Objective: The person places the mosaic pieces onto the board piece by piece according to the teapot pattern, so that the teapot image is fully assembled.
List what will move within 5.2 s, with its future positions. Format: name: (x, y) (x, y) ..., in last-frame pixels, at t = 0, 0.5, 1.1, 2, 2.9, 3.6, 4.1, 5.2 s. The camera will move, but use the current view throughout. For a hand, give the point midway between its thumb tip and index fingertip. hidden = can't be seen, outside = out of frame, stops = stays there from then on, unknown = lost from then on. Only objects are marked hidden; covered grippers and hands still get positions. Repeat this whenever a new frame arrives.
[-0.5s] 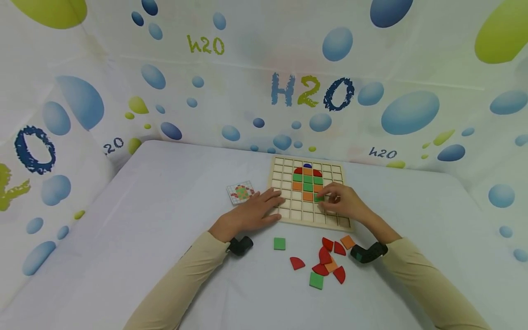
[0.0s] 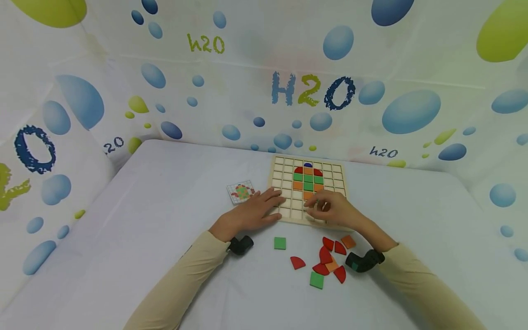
green square tile: (280, 243) (280, 243) (279, 243) (285, 236) (295, 211) (298, 195) stops
right hand: (300, 210) (288, 223) (274, 242) (276, 239) (287, 213) (291, 198) (292, 198) (287, 224)

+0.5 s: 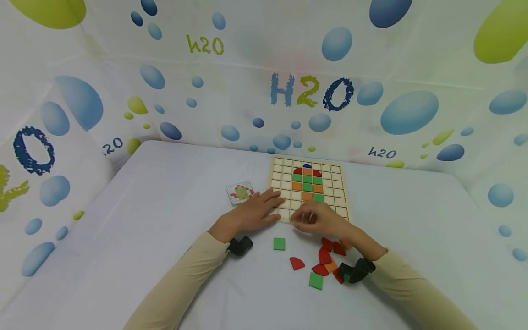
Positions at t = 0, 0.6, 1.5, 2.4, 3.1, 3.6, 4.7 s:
green square tile: (280, 244) (279, 244) (284, 236) (294, 212) (297, 195) stops
right hand: (287, 224) (273, 242) (276, 240) (286, 214) (290, 198) (291, 198) (286, 224)

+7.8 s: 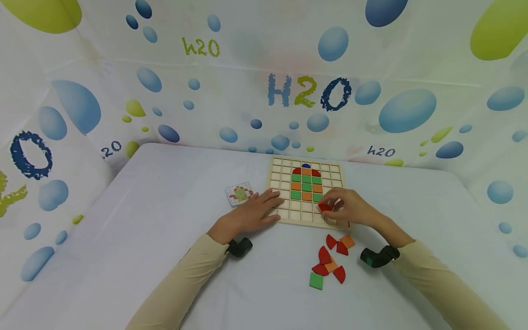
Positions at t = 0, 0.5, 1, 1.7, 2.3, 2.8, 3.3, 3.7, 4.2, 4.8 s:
red quarter-circle tile: (324, 207) (328, 193) (328, 186) stops
right hand: (314, 210) (319, 195) (319, 187) (319, 183) (319, 183) (319, 186) (321, 197) (320, 207) (323, 233) (322, 241)

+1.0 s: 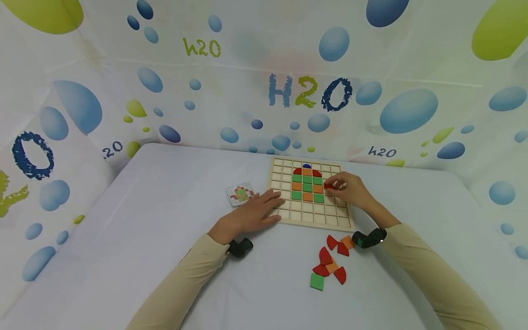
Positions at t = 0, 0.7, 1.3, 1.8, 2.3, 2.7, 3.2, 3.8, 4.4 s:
right hand: (320, 188) (319, 183) (319, 183) (320, 187) (322, 198) (321, 207) (324, 234) (323, 241) (323, 244)

